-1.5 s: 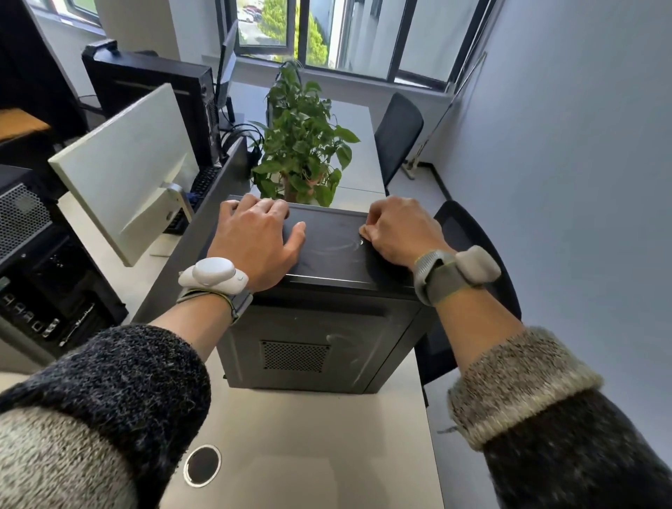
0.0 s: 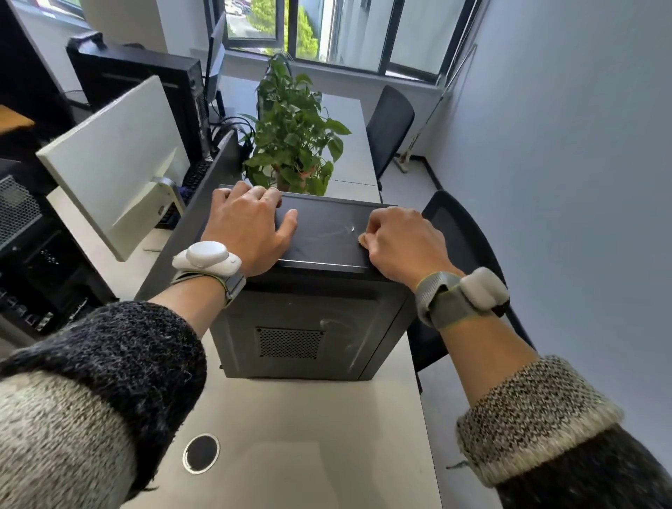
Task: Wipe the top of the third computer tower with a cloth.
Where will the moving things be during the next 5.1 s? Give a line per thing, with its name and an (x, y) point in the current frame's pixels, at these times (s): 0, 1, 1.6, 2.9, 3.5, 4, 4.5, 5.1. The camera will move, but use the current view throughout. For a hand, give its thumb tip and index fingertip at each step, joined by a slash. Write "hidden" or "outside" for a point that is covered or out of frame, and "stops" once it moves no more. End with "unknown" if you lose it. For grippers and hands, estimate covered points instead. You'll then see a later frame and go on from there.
small brown cloth: (362, 241) (364, 236) (359, 254) (347, 211) hidden hidden hidden (340, 233)
right hand: (362, 231)/(367, 235) (363, 228)/(369, 231) (357, 244)/(363, 251) (343, 205)/(352, 209) (342, 193)/(348, 196) (338, 195)/(344, 198) (339, 204)/(345, 209) (337, 223)/(343, 231)

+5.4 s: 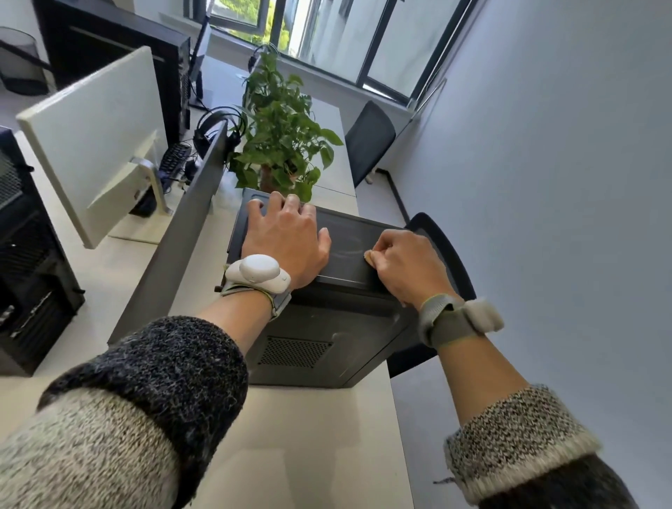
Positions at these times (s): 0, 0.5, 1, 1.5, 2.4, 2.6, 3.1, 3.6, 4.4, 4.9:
small brown cloth: (369, 257) (372, 282) (360, 277) (360, 264) (360, 244) (356, 220) (358, 236) (361, 256) hidden hidden
right hand: (366, 248)/(372, 254) (372, 276)/(377, 282) (362, 271)/(366, 279) (364, 219)/(369, 221) (358, 239)/(366, 243) (351, 215)/(358, 216) (354, 230)/(360, 234) (358, 248)/(365, 254) (388, 265)/(392, 275) (384, 237)/(388, 241)

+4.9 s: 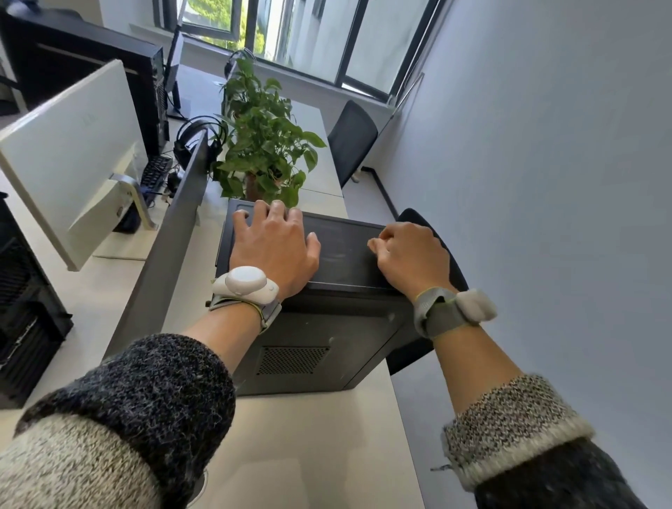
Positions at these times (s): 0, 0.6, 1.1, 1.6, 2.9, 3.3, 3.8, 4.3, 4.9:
small brown cloth: hidden (338, 285) (333, 233) hidden hidden hidden hidden (327, 284) (321, 252)
left hand: (312, 233)/(288, 224) (310, 228)/(295, 221) (277, 224)/(266, 214) (279, 226)/(266, 220) (283, 227)/(260, 218) (285, 227)/(261, 215) (288, 229)/(264, 219) (284, 228)/(262, 223) (280, 229)/(262, 222)
right hand: (374, 238)/(378, 242) (338, 277)/(339, 280) (331, 227)/(338, 229) (331, 209)/(337, 212) (323, 219)/(328, 223) (324, 240)/(333, 245) (316, 211)/(317, 214) (327, 277)/(331, 287) (322, 244)/(325, 249)

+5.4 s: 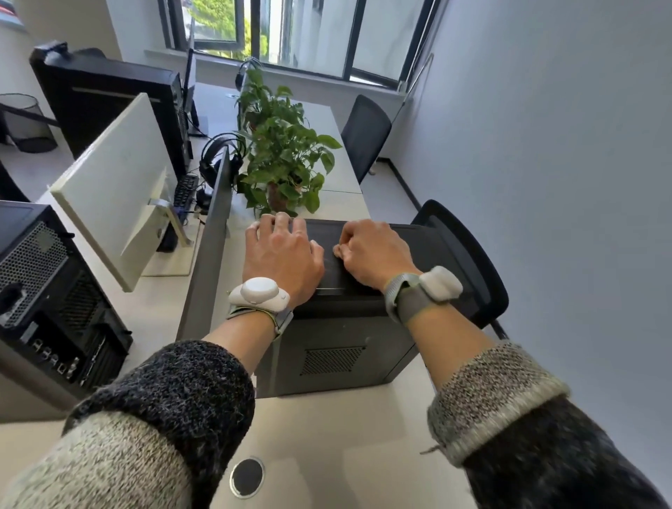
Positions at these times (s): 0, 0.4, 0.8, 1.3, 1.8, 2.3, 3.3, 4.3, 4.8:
small brown cloth: (337, 252) (340, 271) (338, 256) (336, 239) (327, 241) (317, 225) (326, 241) (328, 293) (318, 292)
left hand: (312, 242)/(294, 237) (311, 240)/(294, 234) (308, 239)/(292, 234) (302, 238)/(290, 231) (298, 236)/(286, 228) (297, 238)/(284, 229) (296, 238)/(284, 229) (292, 231)/(285, 227) (253, 235)/(250, 234)
right hand: (335, 246)/(340, 248) (336, 265)/(344, 270) (326, 212)/(330, 210) (332, 232)/(340, 234) (323, 235)/(330, 235) (316, 216)/(320, 217) (323, 234)/(329, 237) (325, 284)/(329, 289) (313, 285)/(322, 291)

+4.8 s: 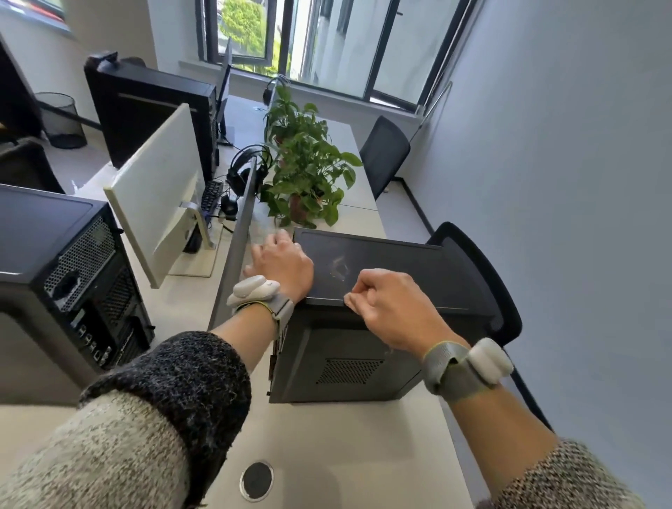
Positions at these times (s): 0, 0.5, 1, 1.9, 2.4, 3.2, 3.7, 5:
small brown cloth: (351, 302) (342, 283) hidden hidden hidden hidden (332, 273) hidden
right hand: (346, 295)/(354, 302) (342, 275)/(348, 278) (341, 227)/(346, 226) (335, 236)/(341, 240) (327, 227)/(332, 227) (325, 250)/(332, 249) (329, 266)/(336, 266) (320, 226)/(326, 225)

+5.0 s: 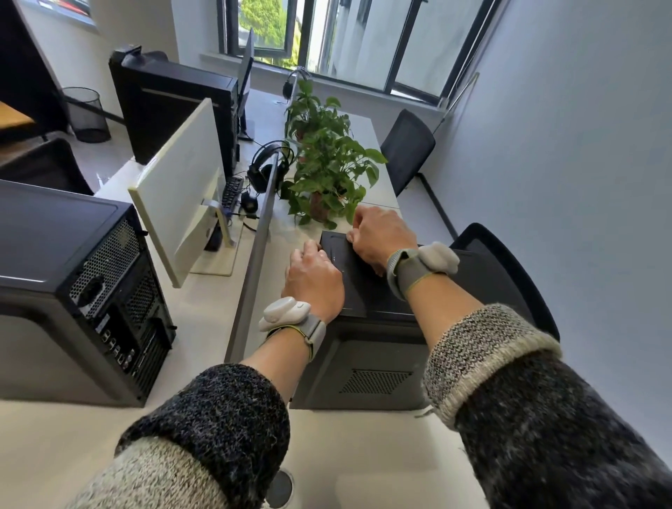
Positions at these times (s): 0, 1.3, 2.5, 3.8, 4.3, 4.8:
small brown cloth: hidden hidden hidden (335, 308) (313, 333) (341, 259)
left hand: (317, 250)/(318, 253) (320, 252)/(321, 254) (319, 252)/(320, 252) (321, 253)/(323, 253) (324, 259)/(316, 274) (294, 267)/(308, 272)
right hand: (348, 231)/(354, 229) (350, 259)/(358, 259) (339, 248)/(347, 249) (332, 301)/(340, 303) (312, 324)/(313, 323) (354, 269)/(338, 247)

